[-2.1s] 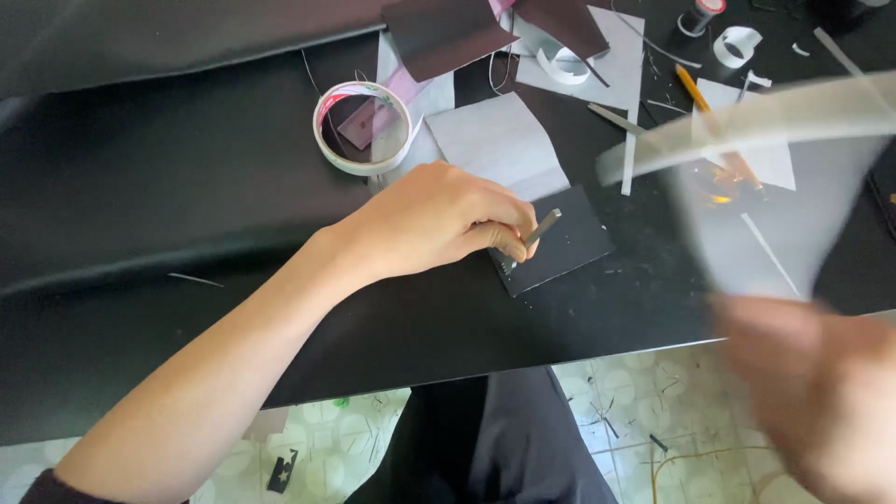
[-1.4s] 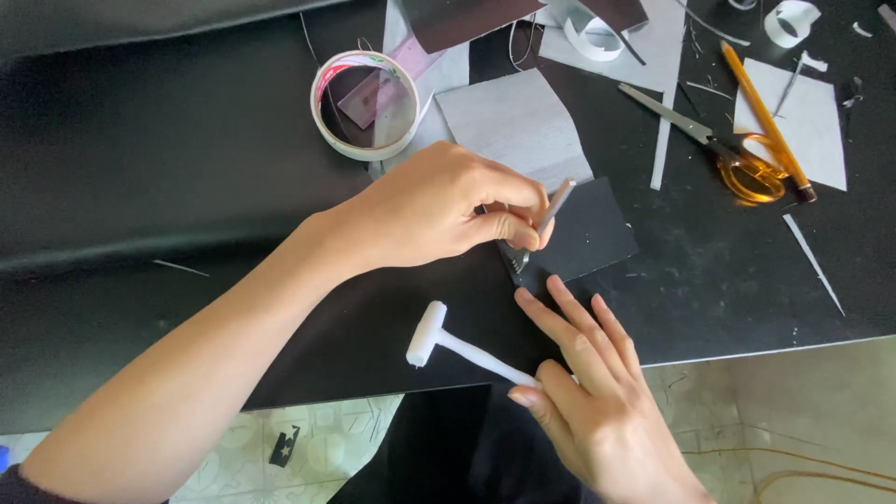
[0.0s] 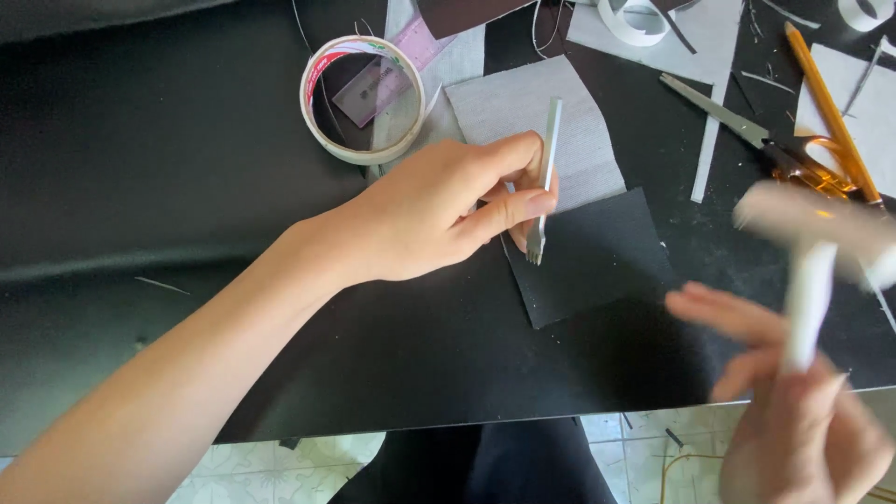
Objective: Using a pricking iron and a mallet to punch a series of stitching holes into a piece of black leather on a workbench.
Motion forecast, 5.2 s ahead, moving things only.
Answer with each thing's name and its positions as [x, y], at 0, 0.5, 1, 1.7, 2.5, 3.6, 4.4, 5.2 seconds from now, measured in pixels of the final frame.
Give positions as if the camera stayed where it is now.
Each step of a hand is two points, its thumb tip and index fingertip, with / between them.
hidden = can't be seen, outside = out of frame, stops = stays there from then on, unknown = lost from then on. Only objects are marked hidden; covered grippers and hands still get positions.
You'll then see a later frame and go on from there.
metal pricking iron: [546, 182] [529, 119] [530, 146] [537, 153] [557, 232] [549, 203] [521, 137] [520, 136]
white mallet: [808, 301] [659, 191] [661, 190] [660, 193] [731, 230] [760, 239] stops
small black leather rectangle: [588, 259] [588, 259] [588, 259] [588, 259] [588, 259] [588, 259] [589, 254] [627, 272]
left hand: [547, 211]/[534, 211] [543, 158]/[545, 161] [537, 179]/[519, 184] [546, 191]/[544, 181] [562, 256]/[543, 259] [559, 224]/[557, 231] [538, 155]/[524, 168] [533, 151]/[526, 166]
right hand: [816, 370]/[706, 409] [690, 241]/[667, 316] [695, 241]/[665, 315] [691, 240]/[656, 309] [737, 261]/[746, 214] [585, 308]/[575, 278] [556, 290]/[589, 196] [613, 278]/[644, 234]

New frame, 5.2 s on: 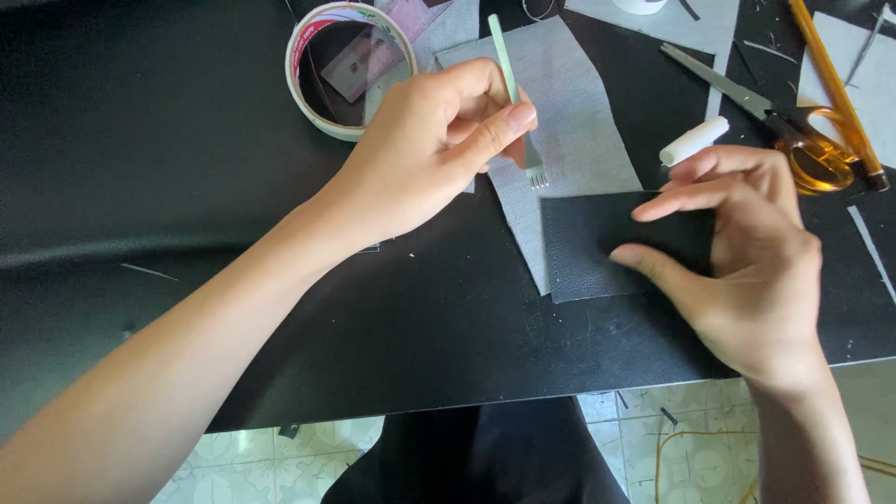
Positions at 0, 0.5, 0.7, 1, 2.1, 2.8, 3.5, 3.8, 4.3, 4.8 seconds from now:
metal pricking iron: [517, 105] [515, 103] [514, 103] [514, 102] [518, 101] [522, 107] [526, 108] [526, 108] [459, 135] [482, 272]
small black leather rectangle: [626, 246] [604, 221] [602, 222] [597, 222] [592, 224] [583, 226] stops
left hand: [530, 120]/[523, 137] [530, 119]/[525, 134] [530, 117]/[524, 133] [531, 116]/[525, 133] [533, 117]/[525, 137] [539, 123]/[527, 139] [554, 125]/[529, 148] [556, 129]/[529, 149] [501, 133]/[495, 140] [505, 283]/[500, 276]
right hand: [611, 253]/[643, 207] [599, 216]/[625, 146] [595, 218]/[622, 139] [590, 223]/[612, 121] [590, 227]/[603, 145] [570, 269]/[576, 224] [578, 287]/[572, 242] [579, 290]/[568, 241] [592, 283]/[570, 232] [593, 270]/[567, 217]

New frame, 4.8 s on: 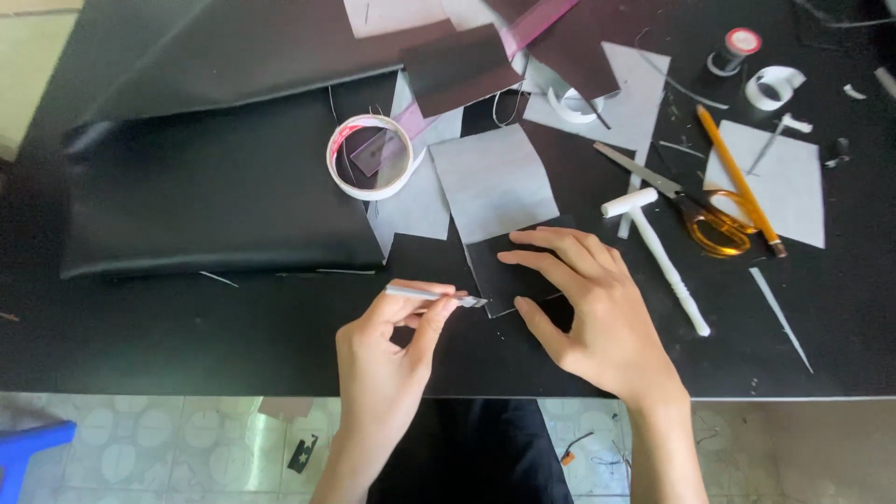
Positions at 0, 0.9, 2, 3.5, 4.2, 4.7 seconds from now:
metal pricking iron: [435, 295] [427, 308] [443, 312] [509, 287] [501, 275] [507, 281]
left hand: [450, 305]/[449, 300] [447, 298]/[441, 302] [467, 301]/[459, 303] [506, 304]/[494, 295] [499, 303]/[489, 297] [499, 305]/[488, 301]
right hand: [520, 302]/[502, 262] [495, 289]/[512, 265] [490, 341]/[509, 262] [489, 330]/[516, 279] stops

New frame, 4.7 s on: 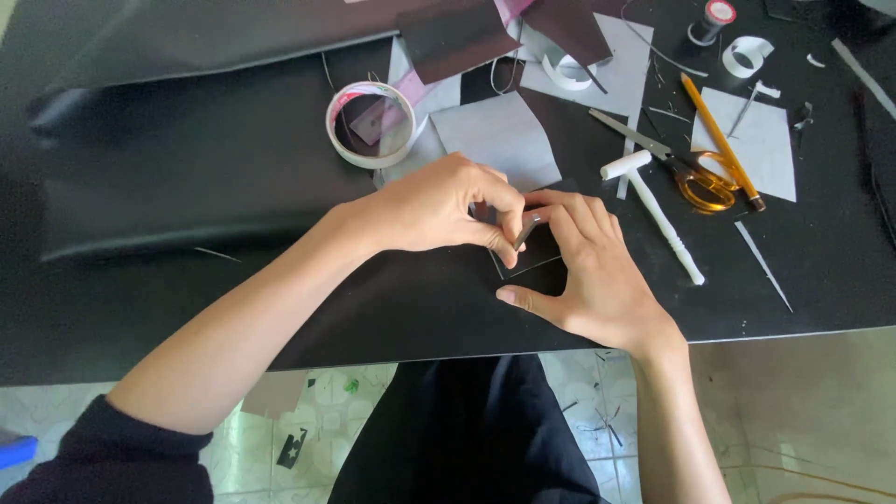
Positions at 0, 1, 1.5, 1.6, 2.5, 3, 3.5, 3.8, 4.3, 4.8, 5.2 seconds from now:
white mallet: [658, 216] [683, 198] [588, 250] [599, 247] [607, 255] [683, 218] [796, 188] [720, 218] [742, 204] [608, 261] [794, 181]
right hand: [498, 291]/[522, 237] [713, 236]/[714, 236] [676, 291]/[661, 295] [665, 291]/[670, 292] [705, 308]/[677, 322] [743, 298]/[726, 306] [767, 297]/[723, 293] [746, 322]/[707, 311] [769, 286]/[724, 293] [700, 314]/[701, 321] [777, 286]/[733, 288]

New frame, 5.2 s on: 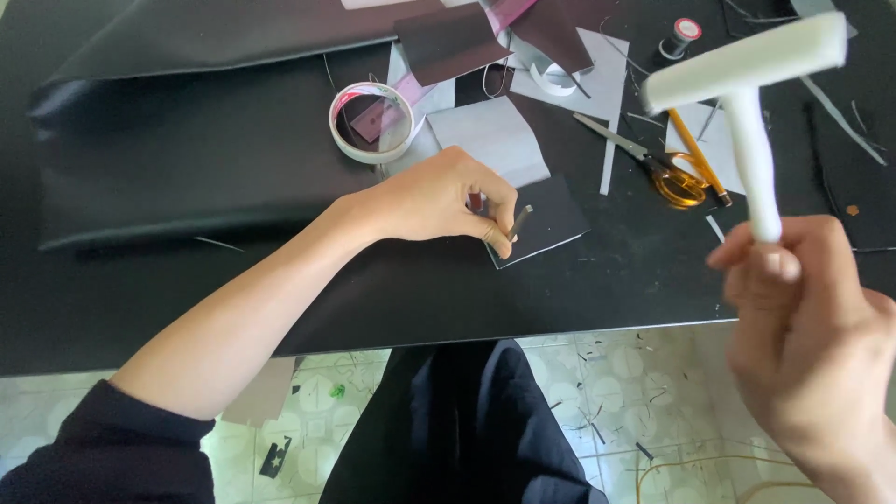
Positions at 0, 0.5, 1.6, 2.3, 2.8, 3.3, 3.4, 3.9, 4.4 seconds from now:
metal pricking iron: [515, 228] [516, 227] [518, 224] [519, 222] [509, 212] [486, 200] [486, 199] [470, 169] [469, 128]
white mallet: [756, 168] [699, 195] [614, 150] [562, 181] [558, 187] [557, 184] [556, 184] [642, 164] [707, 173]
left hand: [514, 253]/[499, 248] [513, 252]/[500, 246] [518, 255]/[513, 239] [518, 249]/[503, 241] [516, 237]/[501, 236] [497, 222]/[494, 223] [494, 215]/[490, 217] [483, 188]/[476, 191] [486, 147]/[483, 152]
right hand: [745, 260]/[708, 266] [733, 273]/[695, 278] [619, 187]/[585, 201] [518, 255]/[562, 243] [512, 263]/[557, 244] [514, 263]/[555, 243] [514, 264]/[556, 244] [598, 217]/[625, 233] [702, 198]/[682, 241]

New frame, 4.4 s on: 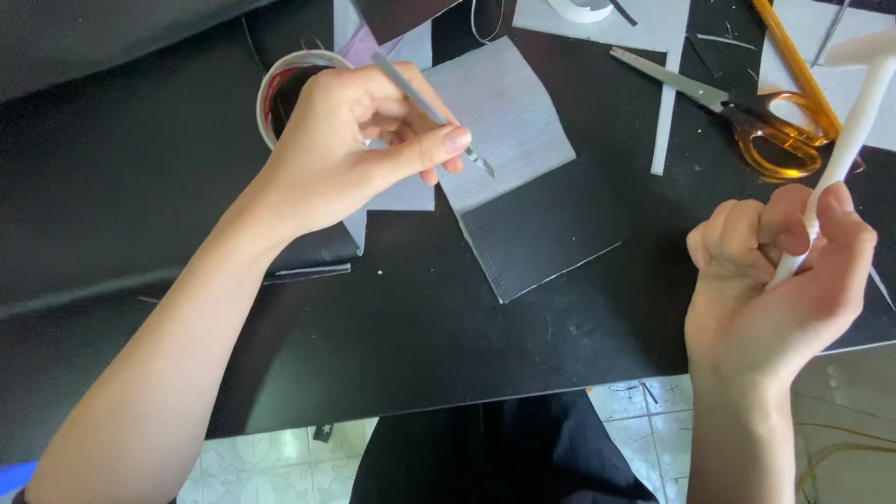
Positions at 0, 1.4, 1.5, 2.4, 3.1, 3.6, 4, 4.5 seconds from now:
metal pricking iron: [435, 118] [500, 189] [508, 195] [524, 250] [533, 266] [528, 256] stops
white mallet: [844, 151] [816, 148] [813, 145] [789, 147] [781, 145] [623, 192] [621, 188] [614, 187]
left hand: [463, 146]/[464, 148] [519, 215]/[520, 215] [523, 224]/[522, 228] [530, 270]/[527, 273] [542, 289]/[530, 297] [541, 282]/[522, 294] [544, 286]/[518, 292] [535, 283]/[518, 291]
right hand: [831, 199]/[786, 262] [766, 188]/[739, 253] [764, 185]/[733, 247] [747, 183]/[719, 247] [744, 183]/[713, 242] [624, 234]/[567, 252] [622, 226]/[570, 250] [615, 223]/[570, 246]

